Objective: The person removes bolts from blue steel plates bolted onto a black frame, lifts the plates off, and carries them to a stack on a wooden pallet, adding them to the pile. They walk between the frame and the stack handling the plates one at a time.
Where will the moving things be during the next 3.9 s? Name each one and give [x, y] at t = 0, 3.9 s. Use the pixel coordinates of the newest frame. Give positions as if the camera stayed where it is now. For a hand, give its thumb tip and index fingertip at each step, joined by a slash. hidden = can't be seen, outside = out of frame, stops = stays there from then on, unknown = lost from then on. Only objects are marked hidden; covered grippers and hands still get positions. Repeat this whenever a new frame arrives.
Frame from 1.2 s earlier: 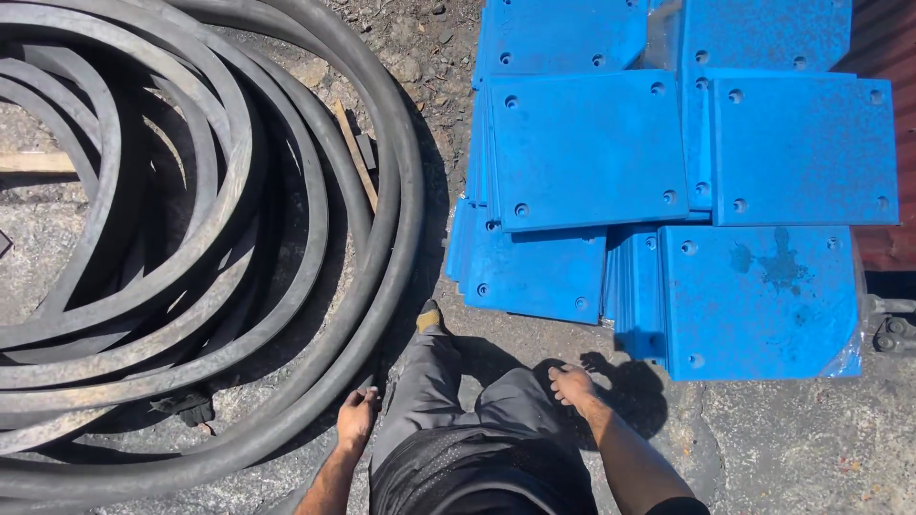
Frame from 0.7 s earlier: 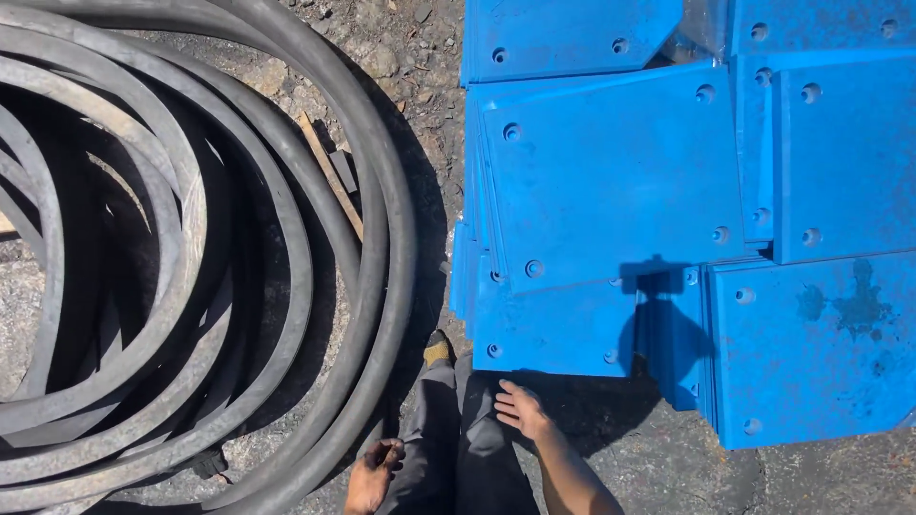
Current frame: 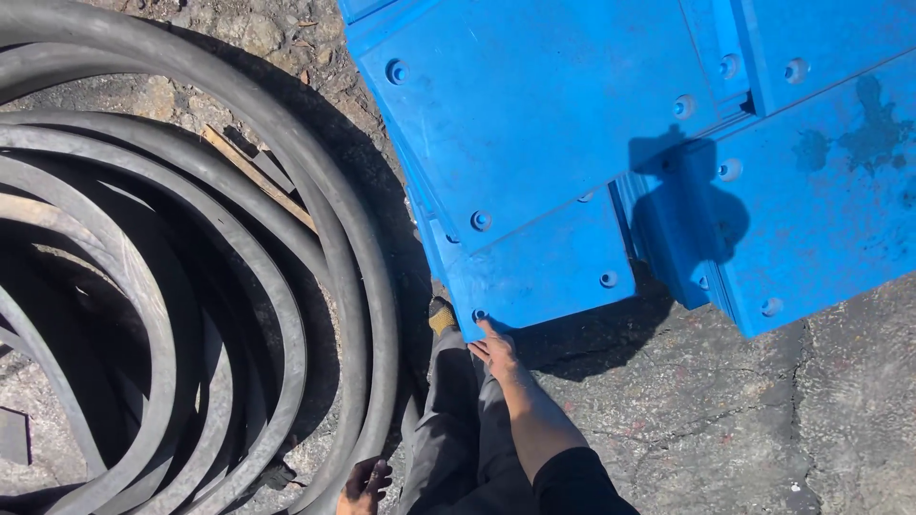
rectangular blue plate: [537, 262] outside
left hand: [383, 465]/[381, 463] outside
right hand: [479, 321]/[475, 323] outside

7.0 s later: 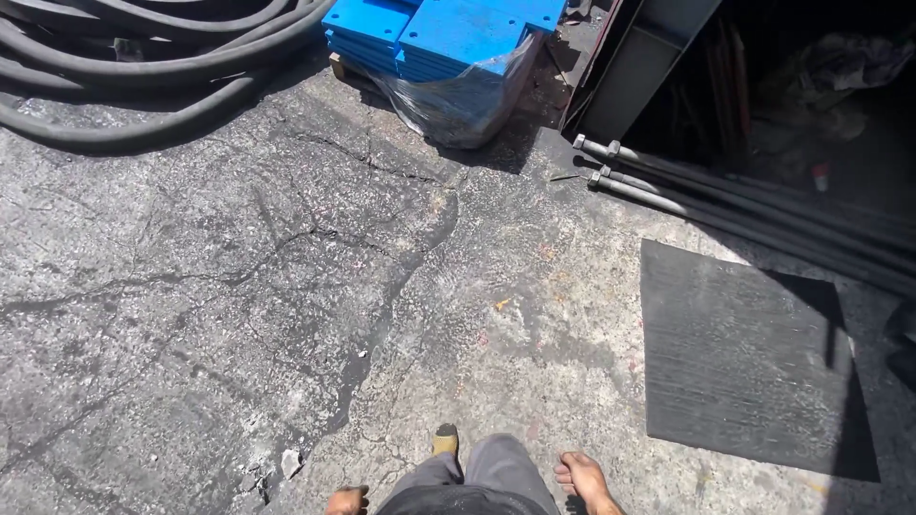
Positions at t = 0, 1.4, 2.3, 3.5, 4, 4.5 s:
right hand: [563, 455]/[557, 460] [414, 85]/[415, 90] outside outside outside outside

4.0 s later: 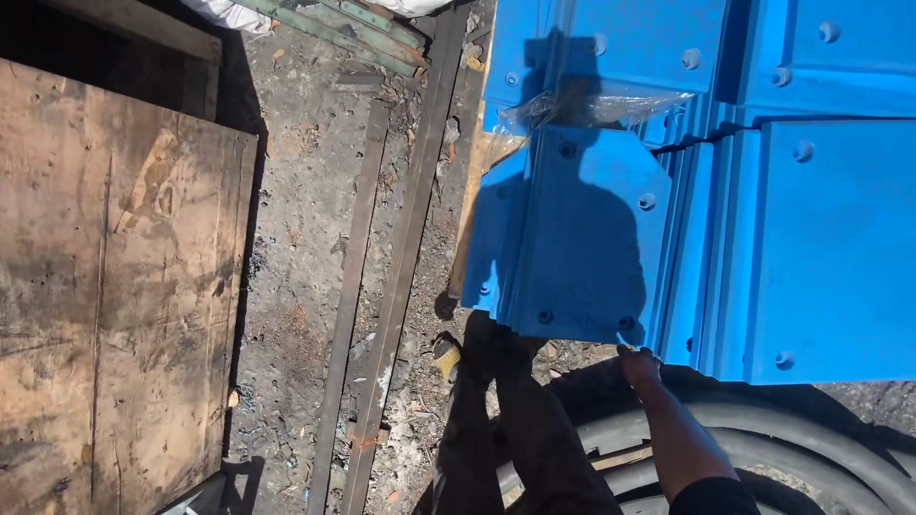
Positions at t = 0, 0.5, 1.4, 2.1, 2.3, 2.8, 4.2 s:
scuffed blue plate with cut corner: [594, 233] [594, 214] [564, 250] [570, 243] [571, 240] [575, 247] [573, 233]
right hand: [621, 344]/[643, 349] [625, 317]/[656, 333] [565, 356]/[570, 352] [576, 356]/[577, 351] [582, 355]/[583, 350] [588, 362]/[590, 357] [591, 357]/[593, 354]

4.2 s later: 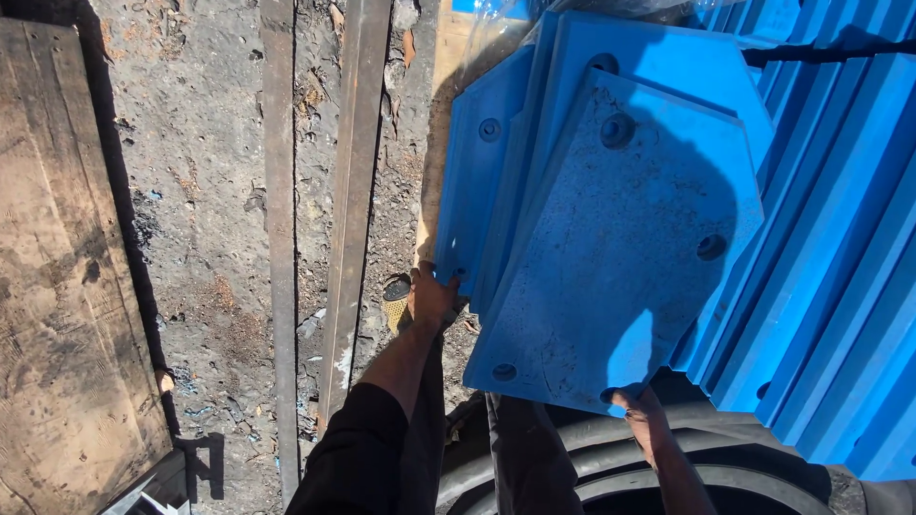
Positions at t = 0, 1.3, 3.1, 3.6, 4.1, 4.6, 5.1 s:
scuffed blue plate with cut corner: [613, 246] [633, 256] hidden hidden hidden outside outside
blue plate with cut corner: [477, 179] [484, 179] [384, 239] [351, 279] [331, 290] outside outside
left hand: [461, 278]/[433, 265] [452, 280]/[426, 274] [335, 323]/[306, 309] [268, 355]/[227, 337] [262, 392]/[222, 382] outside outside
right hand: [614, 392]/[615, 377] [630, 413]/[634, 396] unknown

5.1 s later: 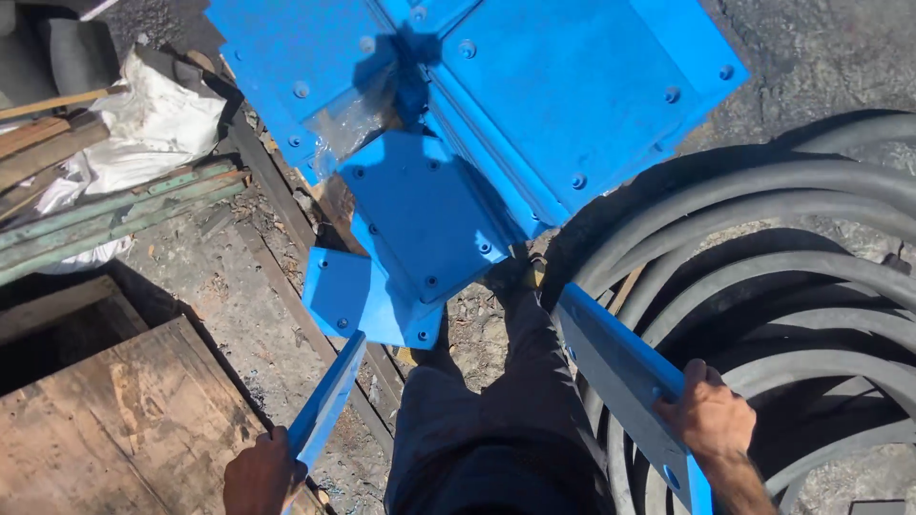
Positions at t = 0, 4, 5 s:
scuffed blue plate with cut corner: [630, 393] outside outside

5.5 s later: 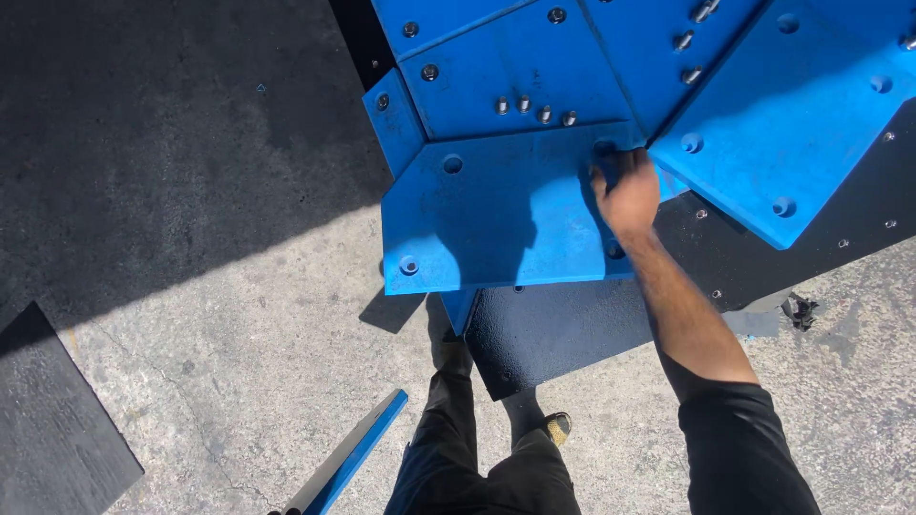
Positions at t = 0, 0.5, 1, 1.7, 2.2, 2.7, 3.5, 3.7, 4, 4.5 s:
scuffed blue plate with cut corner: [508, 209] [514, 230] stops
blue plate with cut corner: hidden [610, 483] outside outside outside outside outside outside outside outside
right hand: [596, 179]/[613, 171] [709, 440]/[685, 430] outside/[876, 363] outside outside outside outside outside outside outside

